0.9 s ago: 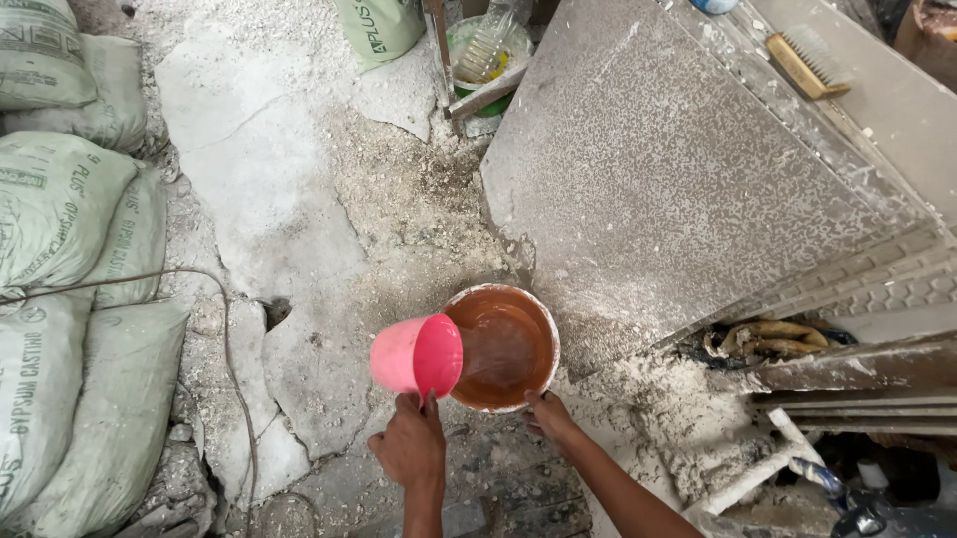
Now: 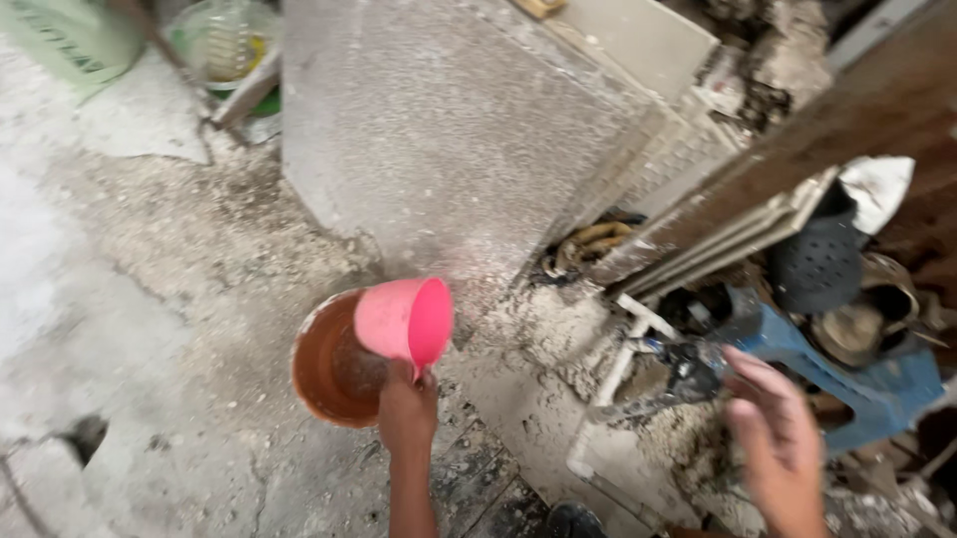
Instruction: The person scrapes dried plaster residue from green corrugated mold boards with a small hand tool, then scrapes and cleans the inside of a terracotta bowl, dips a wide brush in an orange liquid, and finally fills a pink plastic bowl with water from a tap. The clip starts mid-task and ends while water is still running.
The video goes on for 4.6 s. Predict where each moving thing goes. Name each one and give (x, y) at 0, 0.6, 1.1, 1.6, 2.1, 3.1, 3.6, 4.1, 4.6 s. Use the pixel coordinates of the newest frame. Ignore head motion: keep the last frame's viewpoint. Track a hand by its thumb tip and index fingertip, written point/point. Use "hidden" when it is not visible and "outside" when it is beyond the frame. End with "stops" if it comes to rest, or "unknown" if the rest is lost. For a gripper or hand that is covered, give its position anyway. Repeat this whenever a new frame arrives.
pink plastic dipper bowl: (404, 320) (596, 351) (588, 348) (590, 349) (587, 353) (585, 350) (583, 349) stops
dark metal tap handle: (694, 368) (667, 345) (664, 344) (664, 346) (658, 343) stops
left hand: (426, 372)/(413, 372) (582, 394)/(558, 394) (575, 384)/(547, 398) (571, 381)/(548, 400) (569, 381)/(547, 410) (561, 383)/(547, 410) (557, 379)/(544, 404) stops
right hand: (734, 407)/(733, 373) (641, 330)/(642, 315) (644, 338)/(641, 319) (653, 335)/(647, 320) (679, 342)/(660, 310) (685, 351)/(657, 328) stops

